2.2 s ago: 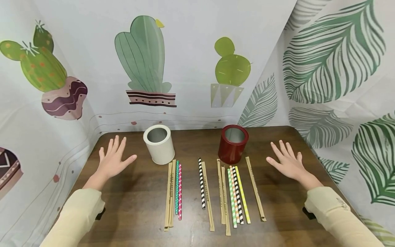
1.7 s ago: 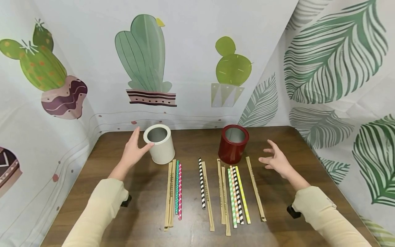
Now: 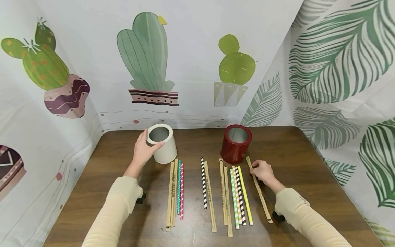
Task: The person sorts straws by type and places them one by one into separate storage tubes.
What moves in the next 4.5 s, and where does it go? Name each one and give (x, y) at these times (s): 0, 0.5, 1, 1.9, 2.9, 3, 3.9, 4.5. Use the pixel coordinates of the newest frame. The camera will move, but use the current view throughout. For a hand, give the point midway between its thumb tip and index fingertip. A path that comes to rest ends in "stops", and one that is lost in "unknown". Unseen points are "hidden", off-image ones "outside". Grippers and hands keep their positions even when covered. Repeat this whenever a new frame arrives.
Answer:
brown paper-wrapped straw: (259, 189) (259, 185) (253, 175) (233, 146) (208, 115) (206, 112) (183, 113) (174, 125)
right hand: (253, 169) (257, 164) (254, 154) (237, 128) (218, 100) (215, 98) (193, 103) (181, 115)

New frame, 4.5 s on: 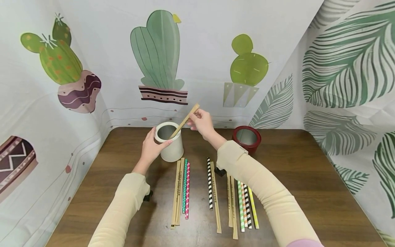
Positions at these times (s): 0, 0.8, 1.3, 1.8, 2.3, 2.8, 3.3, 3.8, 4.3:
right hand: (190, 114) (183, 124) (195, 131) (206, 144) (219, 155) (228, 165) (232, 170) (230, 174) (225, 178)

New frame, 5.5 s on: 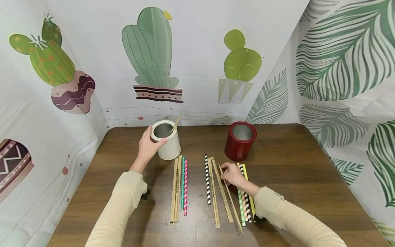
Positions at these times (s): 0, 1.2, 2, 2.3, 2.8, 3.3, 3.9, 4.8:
brown paper-wrapped straw: (230, 199) (217, 173) (213, 147) (212, 136) (209, 120) (199, 109) (188, 109) (179, 120)
right hand: (222, 172) (216, 145) (216, 121) (220, 111) (223, 95) (215, 90) (204, 97) (187, 111)

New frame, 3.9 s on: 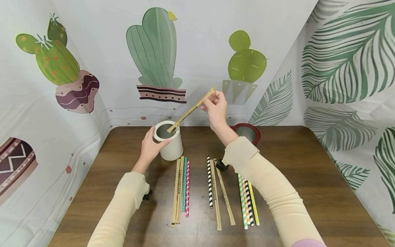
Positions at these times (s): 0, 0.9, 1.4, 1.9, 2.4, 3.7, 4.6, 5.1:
brown paper-wrapped straw: (191, 110) (182, 121) (179, 125) stops
right hand: (208, 98) (190, 112) (185, 121) (195, 128) (203, 137) (217, 165) (217, 169) (217, 168)

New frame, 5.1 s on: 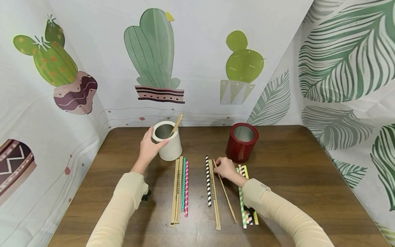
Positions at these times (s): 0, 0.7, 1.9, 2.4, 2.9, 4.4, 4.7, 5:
brown paper-wrapped straw: (225, 191) (223, 184) (216, 151) (213, 137) (204, 119) (183, 120) (181, 122) (179, 124)
right hand: (216, 168) (217, 159) (218, 124) (221, 113) (217, 99) (195, 109) (190, 113) (187, 117)

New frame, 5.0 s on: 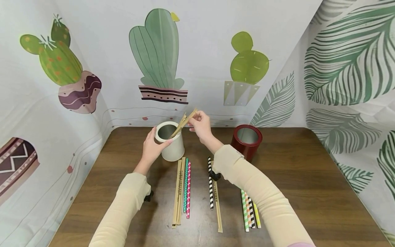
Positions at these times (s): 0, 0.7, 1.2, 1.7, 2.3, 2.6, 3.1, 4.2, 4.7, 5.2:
brown paper-wrapped straw: (217, 197) (217, 197) (217, 197) (217, 197) (217, 197) (217, 197) (217, 197) (221, 195) (219, 188) (218, 177)
right hand: (190, 118) (185, 128) (191, 138) (197, 152) (210, 164) (213, 169) (214, 171) (216, 170) (215, 161) (215, 150)

